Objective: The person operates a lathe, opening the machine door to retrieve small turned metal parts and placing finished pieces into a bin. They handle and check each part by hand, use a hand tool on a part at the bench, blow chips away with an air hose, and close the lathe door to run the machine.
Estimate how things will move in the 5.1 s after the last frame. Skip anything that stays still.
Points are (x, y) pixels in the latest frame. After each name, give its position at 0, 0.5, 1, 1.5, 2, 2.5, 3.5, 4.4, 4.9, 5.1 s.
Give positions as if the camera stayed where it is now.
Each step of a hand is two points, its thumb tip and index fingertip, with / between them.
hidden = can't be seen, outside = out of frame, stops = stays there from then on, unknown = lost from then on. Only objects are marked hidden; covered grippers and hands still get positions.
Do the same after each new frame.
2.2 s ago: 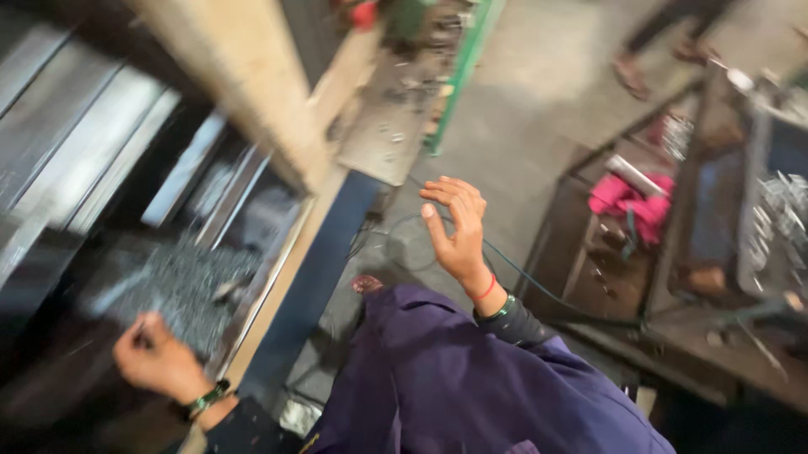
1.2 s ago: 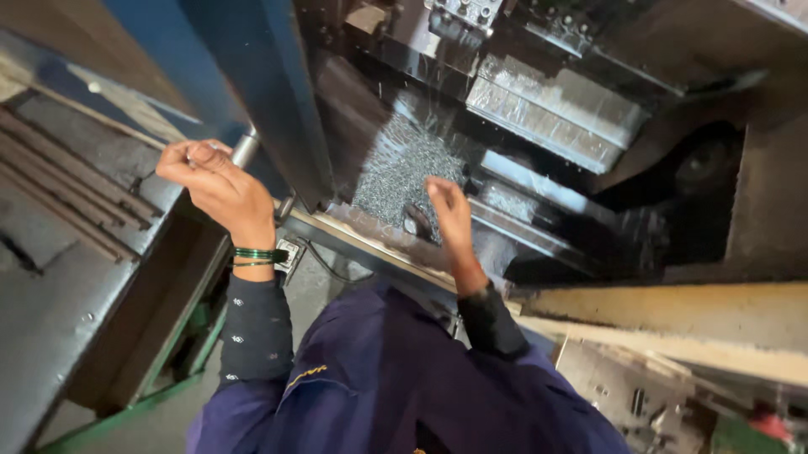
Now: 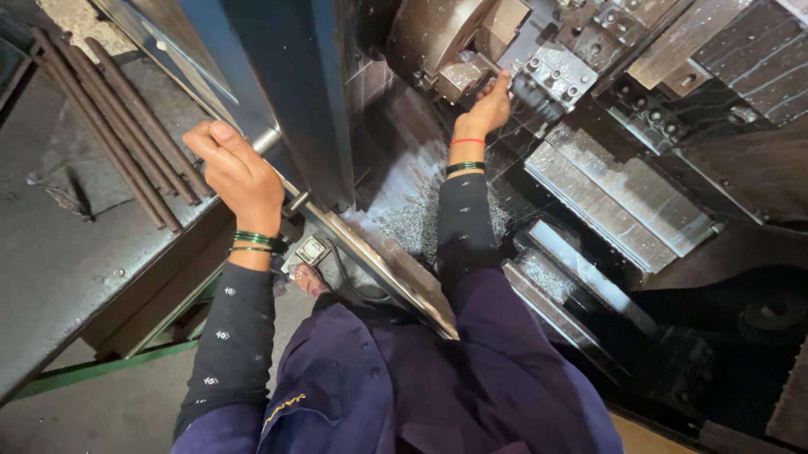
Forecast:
blue sliding lathe door: (221, 63) (214, 65) (208, 67) (211, 55) (302, 116) (471, 197) (492, 234) (311, 144) (333, 138) (319, 129)
small turned metal part: hidden hidden hidden hidden hidden (453, 345) (470, 389) (304, 242) (302, 212) (300, 198)
round steel bar stock: (489, 64) (492, 67) (490, 64) (492, 69) hidden hidden hidden hidden (497, 86) (497, 86)
left hand: (219, 126)/(222, 129) (201, 109)/(204, 111) (202, 115)/(202, 115) (208, 110)/(210, 114) (209, 119)/(223, 116) (455, 324)/(463, 329) (474, 366)/(478, 379) (279, 226)/(302, 231) (282, 201)/(301, 200) (273, 184)/(294, 183)
right hand: (519, 53)/(499, 62) (522, 56)/(507, 68) (521, 58)/(507, 72) (517, 61)/(497, 77) outside outside outside outside unknown

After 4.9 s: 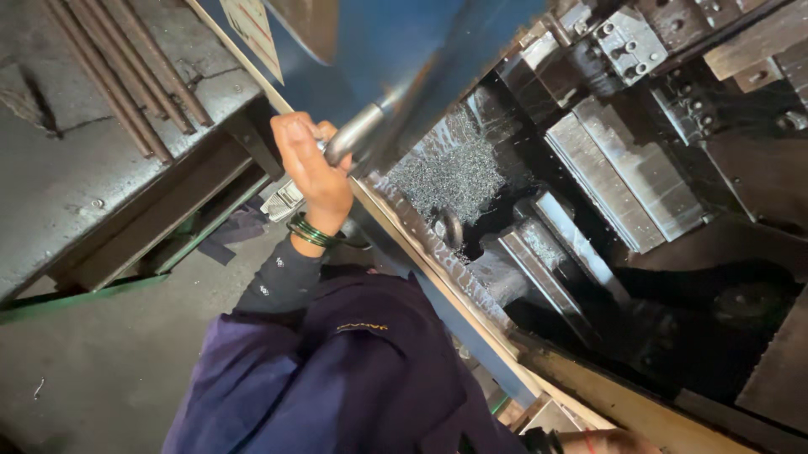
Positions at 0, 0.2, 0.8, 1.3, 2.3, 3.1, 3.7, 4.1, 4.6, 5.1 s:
blue sliding lathe door: (366, 57) (355, 43) (333, 50) (513, 155) (586, 289) hidden hidden hidden hidden hidden
small turned metal part: (314, 143) (314, 126) (332, 155) (442, 306) (566, 385) outside outside outside outside outside
left hand: (293, 127)/(312, 129) (284, 104)/(306, 107) (310, 130)/(327, 129) (444, 300)/(450, 297) (574, 378)/(579, 372) outside outside outside outside outside

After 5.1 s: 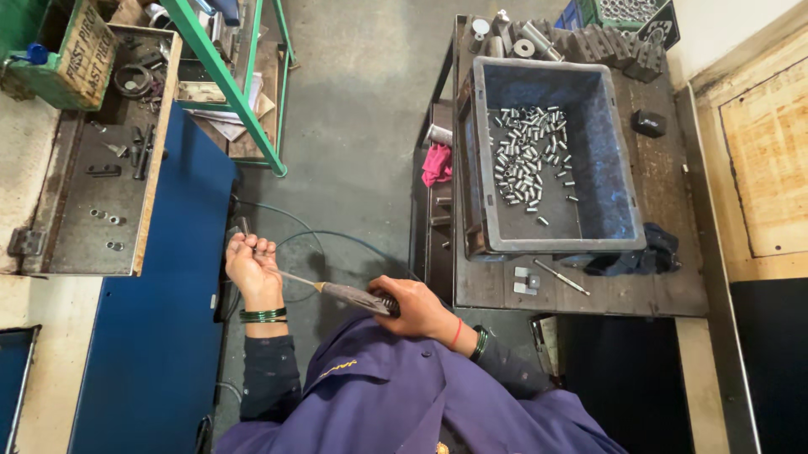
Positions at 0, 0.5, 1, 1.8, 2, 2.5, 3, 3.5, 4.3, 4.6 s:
small turned metal part: (255, 252) (254, 248) (263, 241) (321, 245) (327, 238) (387, 233) (450, 274) hidden hidden (423, 239)
air blow gun with hose: (357, 298) (361, 296) (430, 243) (539, 217) (549, 217) stops
flat metal snap gauge: (525, 280) (525, 280) (525, 280) (525, 280) (525, 280) (519, 280) (478, 293) (476, 284) (477, 282) (560, 302)
left hand: (237, 232)/(237, 228) (239, 227)/(239, 225) (253, 227)/(257, 219) (315, 232)/(323, 229) (334, 235)/(335, 227) (393, 240)/(389, 230) (443, 276)/(448, 275) (460, 294)/(467, 290) (465, 298)/(470, 293) (424, 247)/(427, 241)
right hand: (378, 314)/(372, 288) (380, 312)/(374, 287) (410, 267)/(419, 246) (498, 234)/(537, 223) (528, 272)/(553, 268) (514, 275)/(542, 270) (494, 286)/(499, 280) (480, 285)/(486, 275) (485, 287)/(488, 277) (573, 304)/(571, 299)

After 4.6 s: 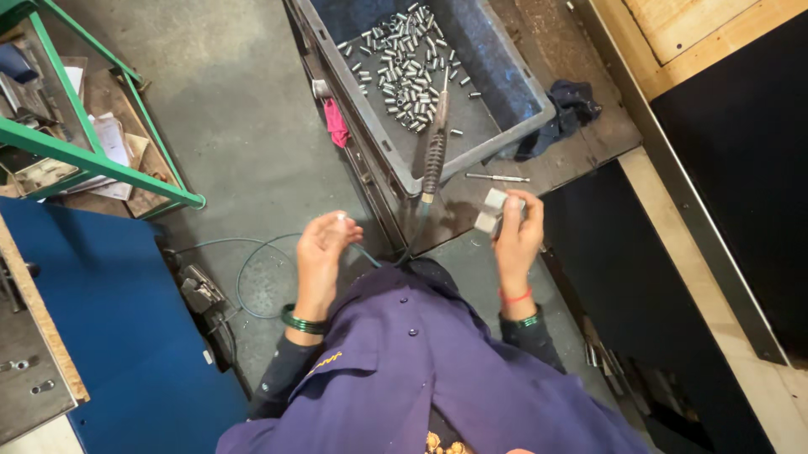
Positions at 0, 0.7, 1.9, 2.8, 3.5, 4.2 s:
small turned metal part: (341, 217) hidden (410, 213) hidden (430, 224) (431, 197)
flat metal snap gauge: (492, 212) (457, 206) stops
slim metal plug gauge: (497, 178) (489, 181) (429, 243) (423, 243) (441, 252) (491, 287)
left hand: (345, 225)/(347, 216) (340, 233)/(343, 222) (409, 200)/(416, 197) (415, 210)/(425, 205) (431, 214)/(436, 225) (431, 183)/(440, 196)
right hand: (508, 204)/(505, 199) (489, 177)/(494, 168) (429, 260)/(434, 248) (432, 262)/(419, 260) (445, 265)/(426, 265) (473, 274)/(474, 266)

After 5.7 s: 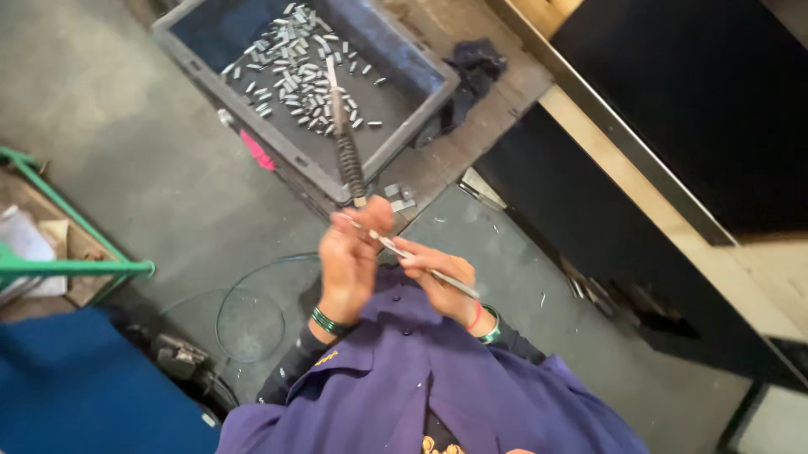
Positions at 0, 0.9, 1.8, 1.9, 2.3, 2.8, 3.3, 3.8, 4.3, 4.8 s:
slim metal plug gauge: (425, 266) (412, 147) (412, 147) (412, 147) (412, 147) (412, 147) hidden hidden hidden hidden
left hand: (325, 210)/(346, 211) (285, 159)/(289, 143) (316, 193)/(286, 173) (350, 191)/(318, 169) (533, 205)/(530, 179) (700, 222)/(711, 210) (776, 210)/(792, 195) outside outside outside
right hand: (412, 269)/(410, 260) (431, 178)/(433, 171) (457, 270)/(461, 261) (476, 270)/(481, 261) (543, 290)/(548, 281) (577, 308)/(582, 302) (630, 269)/(634, 265) (658, 288)/(660, 284) (625, 361)/(625, 360) (610, 374)/(609, 377)

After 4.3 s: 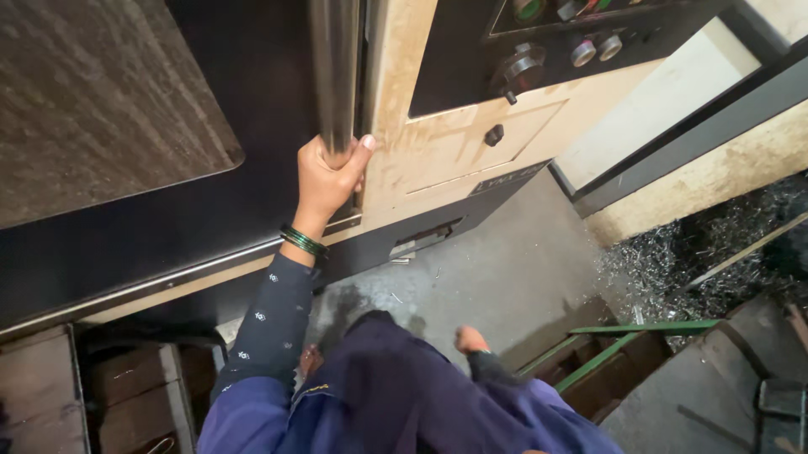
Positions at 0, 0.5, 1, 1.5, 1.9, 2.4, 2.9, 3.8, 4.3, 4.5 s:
left hand: (370, 141)/(358, 157) (373, 148)/(359, 164) (379, 151)/(367, 160) (383, 151)/(374, 148) (384, 149)/(377, 141) (382, 149)/(377, 142) (387, 157)/(377, 142) (399, 161)/(385, 141) stops
right hand: (445, 332)/(447, 326) (453, 351)/(458, 347) (443, 356)/(447, 350) (431, 346)/(438, 339) (422, 339)/(428, 330) (424, 339)/(429, 330) (387, 314)/(394, 305) (365, 299)/(372, 291) unknown

